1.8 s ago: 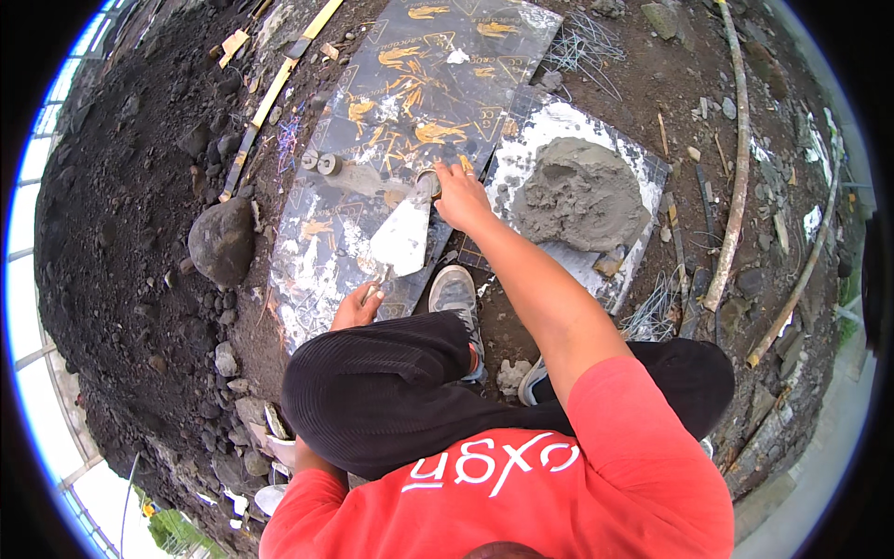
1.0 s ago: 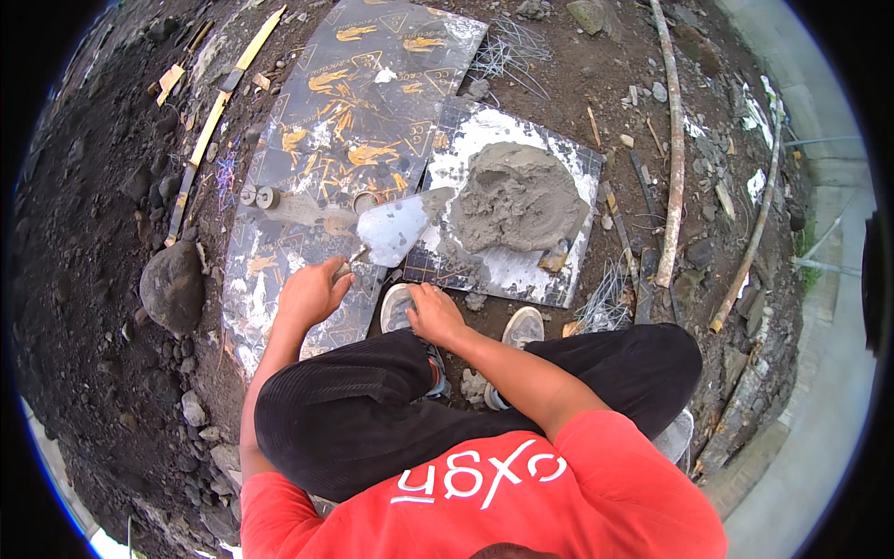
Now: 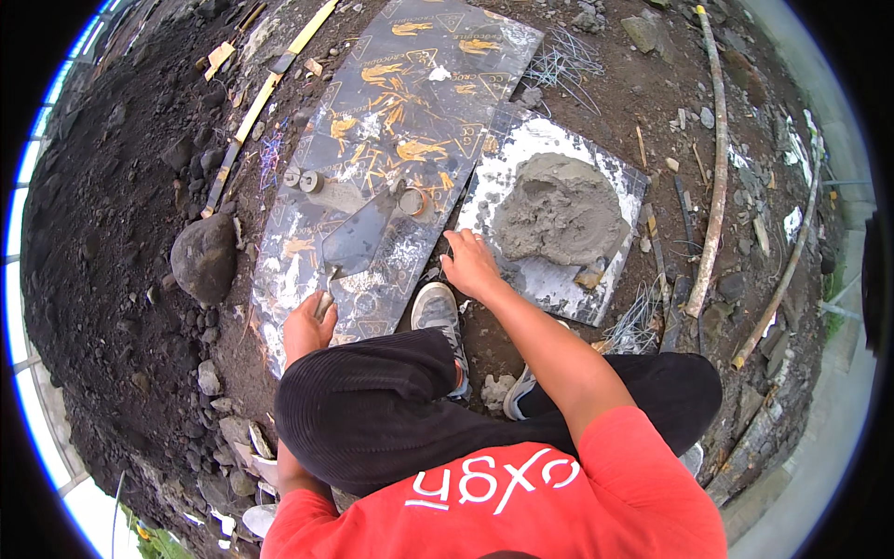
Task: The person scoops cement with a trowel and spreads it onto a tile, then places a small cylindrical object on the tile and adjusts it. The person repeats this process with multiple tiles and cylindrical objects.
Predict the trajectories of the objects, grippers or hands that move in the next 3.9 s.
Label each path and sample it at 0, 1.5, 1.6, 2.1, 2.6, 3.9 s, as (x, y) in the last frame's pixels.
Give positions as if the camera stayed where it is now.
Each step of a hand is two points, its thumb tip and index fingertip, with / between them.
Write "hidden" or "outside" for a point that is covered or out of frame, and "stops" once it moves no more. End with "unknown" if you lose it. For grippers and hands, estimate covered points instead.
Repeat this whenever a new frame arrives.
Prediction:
pointed steel trowel with wooden handle: (355, 240) (385, 246) (381, 243) (379, 230) (363, 243) (364, 217)
left hand: (334, 305)/(323, 294) (370, 302)/(364, 297) (366, 299)/(359, 294) (350, 282)/(342, 272) (343, 298)/(337, 290) (337, 269)/(330, 259)
right hand: (444, 259)/(448, 234) (439, 247)/(424, 211) stops

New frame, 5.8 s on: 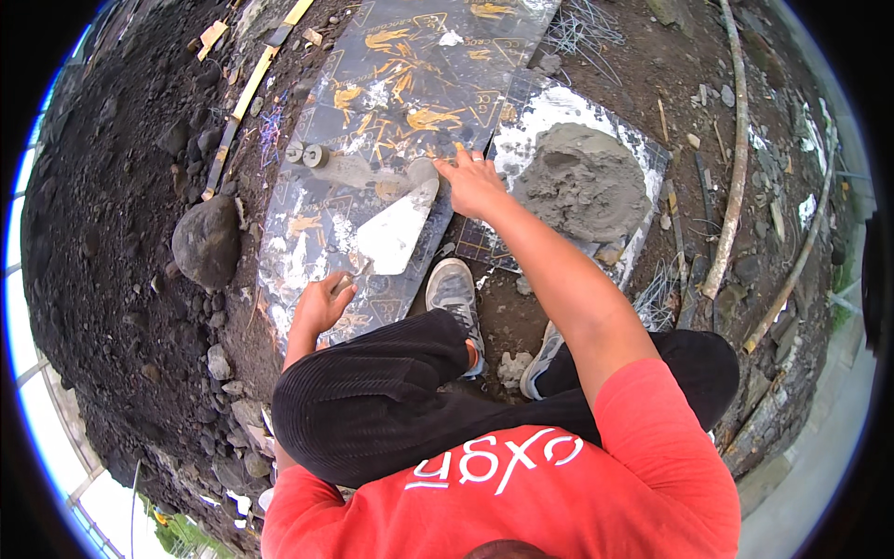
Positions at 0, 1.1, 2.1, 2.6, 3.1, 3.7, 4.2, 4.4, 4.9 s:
pointed steel trowel with wooden handle: (393, 235) (484, 220) (473, 235) (544, 169) (468, 198) (471, 177) (507, 208) (482, 184) (421, 188)
small scraper with yellowish handle: (612, 249) (612, 249) (605, 221) (601, 203) (604, 191) (593, 180) (607, 203) (607, 219) (647, 253)
left hand: (354, 287)/(345, 277) (433, 255)/(444, 276) (445, 246)/(452, 263) (479, 216)/(463, 212) (411, 257)/(399, 242) (423, 236)/(418, 212) (445, 253)/(442, 231) (449, 239)/(440, 224) (401, 256)/(389, 252)
right hand: (465, 188)/(440, 162) (507, 282)/(513, 276) (665, 245)/(648, 254) (592, 230)/(607, 216) (598, 229)/(615, 216) (589, 204)/(599, 217) (585, 242)/(621, 228) (601, 266)/(637, 248) (612, 244)/(627, 266)

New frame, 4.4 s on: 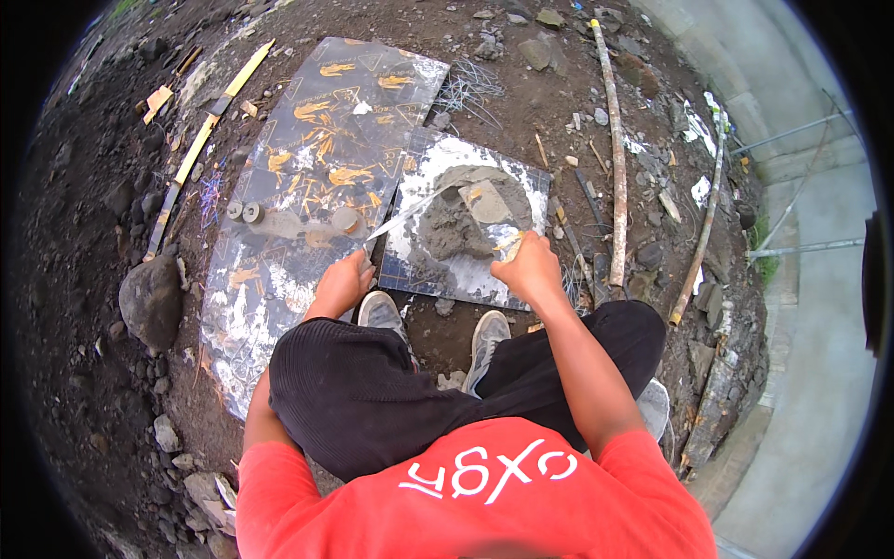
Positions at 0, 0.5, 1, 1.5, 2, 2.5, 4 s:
pointed steel trowel with wooden handle: (394, 222) (344, 234) (313, 257) (303, 269) (311, 262) (309, 260) (386, 254)
small scraper with yellowish handle: (494, 219) (546, 259) (520, 270) stops
left hand: (371, 273)/(362, 262) (332, 294)/(321, 293) (297, 306)/(286, 310) (291, 320)/(280, 317) (295, 310)/(283, 306) (292, 308)/(282, 303) (352, 294)/(358, 305)
right hand: (501, 264)/(530, 245) (516, 263)/(534, 281) (447, 294)/(460, 296) (353, 247)/(356, 215) (347, 241)/(354, 215) (345, 238)/(352, 216) (485, 286)/(507, 295)

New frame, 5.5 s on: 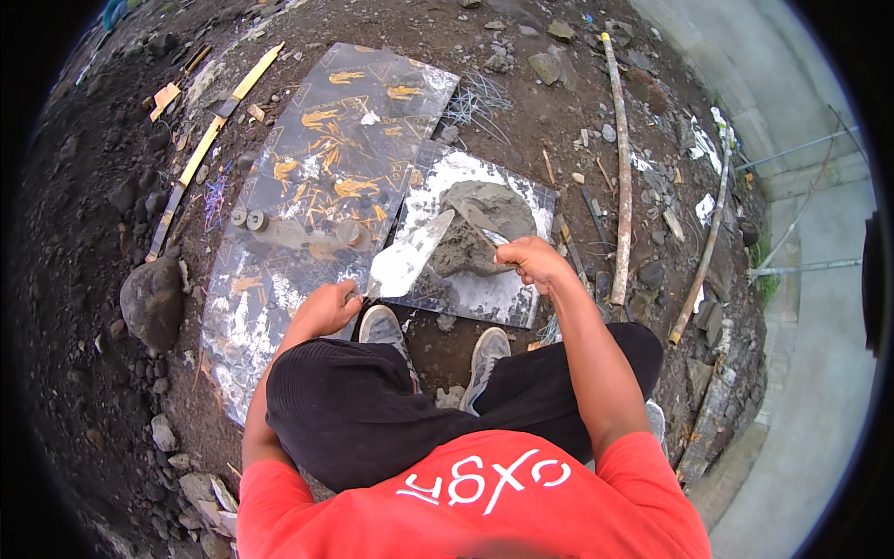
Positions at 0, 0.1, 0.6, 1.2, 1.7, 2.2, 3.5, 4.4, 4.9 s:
pointed steel trowel with wooden handle: (402, 263) (394, 267) (419, 272) (330, 266) (331, 287) (328, 265) (330, 261) (398, 236) (415, 224)
small scraper with yellowish handle: (485, 229) (488, 231) (531, 239) (413, 271) (415, 263) (416, 262) (415, 270) (528, 281) (512, 286)
left hand: (362, 298)/(350, 297) (352, 305)/(341, 303) (388, 296)/(384, 309) (314, 317)/(302, 320) (314, 341)/(302, 345) (308, 319)/(296, 323) (314, 310)/(303, 314) (373, 286)/(366, 267) (377, 277)/(374, 269)
right hand: (497, 258)/(503, 262) (499, 260)/(506, 261) (535, 291)/(566, 248) (422, 315)/(442, 284) (409, 304)/(433, 275) (373, 283)/(363, 246) (430, 315)/(451, 288) (503, 300)/(523, 313) (549, 316)/(557, 325)

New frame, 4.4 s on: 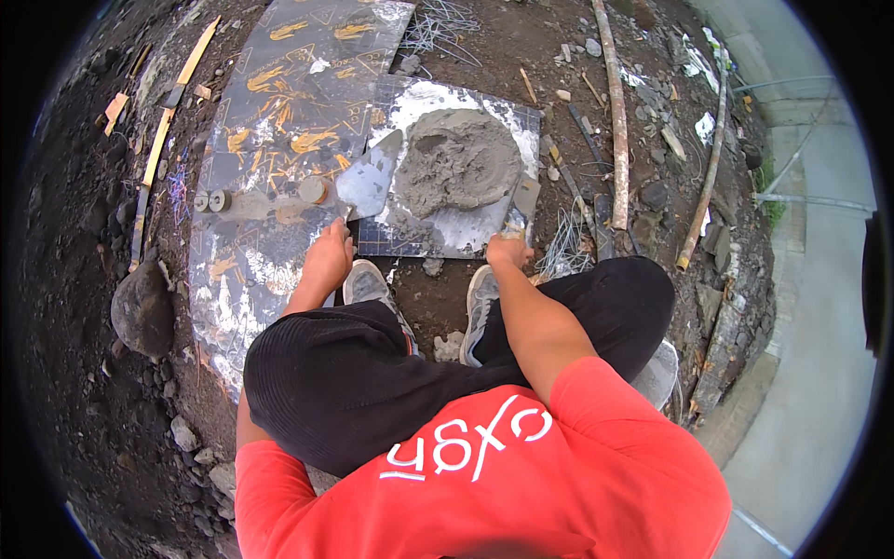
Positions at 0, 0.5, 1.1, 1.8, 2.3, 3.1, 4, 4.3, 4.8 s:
pointed steel trowel with wooden handle: (365, 183) (381, 168) stops
small scraper with yellowish handle: (520, 210) (503, 219) stops
short piece of thin tie wire: hidden hidden hidden (343, 170) (368, 135) (401, 66) (385, 90) (383, 92) (355, 119)
left hand: (349, 241)/(339, 222) (348, 232)/(346, 223) (333, 91)/(336, 96) (336, 154)/(342, 166) (361, 166)/(350, 141) (406, 74)/(407, 74) (388, 101)/(399, 111) (382, 98)/(396, 120) (362, 122)/(360, 140)
right hand: (495, 233)/(518, 245) (547, 244)/(557, 254) (601, 185)/(602, 191) (352, 172)/(343, 171) (376, 133)/(375, 134) (420, 52)/(392, 48) (395, 75)/(373, 78) (392, 79)/(372, 80) (360, 112)/(356, 102)

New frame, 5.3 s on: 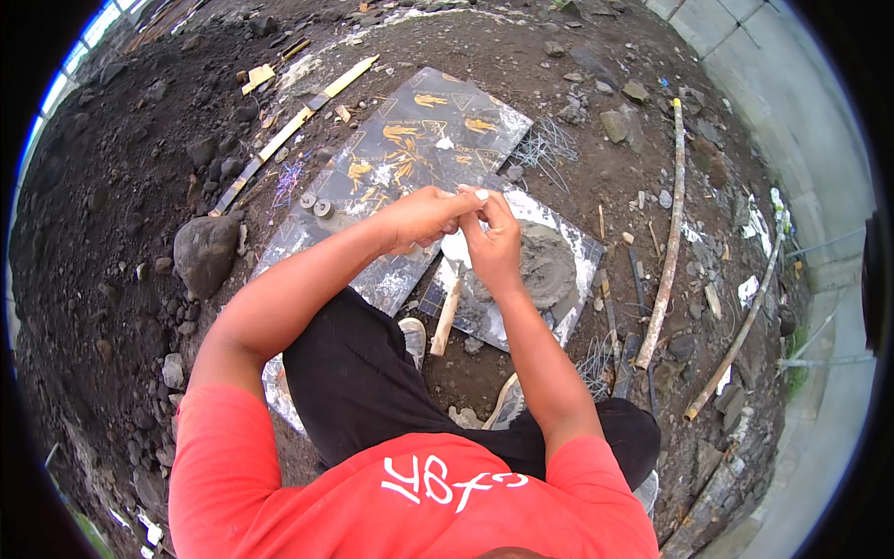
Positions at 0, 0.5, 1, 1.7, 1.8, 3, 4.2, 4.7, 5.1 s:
small cylindrical mold filled with cement: hidden hidden (406, 243) (406, 243) (406, 243) (406, 243) (341, 221) stops
short piece of thin tie wire: (475, 197) (479, 199) (457, 206) (394, 230) (394, 230) (401, 240) (341, 220) stops
left hand: (477, 198)/(457, 224) (484, 206)/(460, 228) (447, 215)/(444, 211) (377, 236)/(375, 239) (376, 237)/(374, 241) (369, 213)/(364, 202) (355, 230)/(331, 225) stops
right hand: (465, 205)/(462, 193) (484, 197)/(480, 184) (469, 199)/(455, 196) (407, 257)/(417, 250) (405, 261)/(418, 250) (417, 265)/(428, 246) (503, 259)/(510, 246) stops

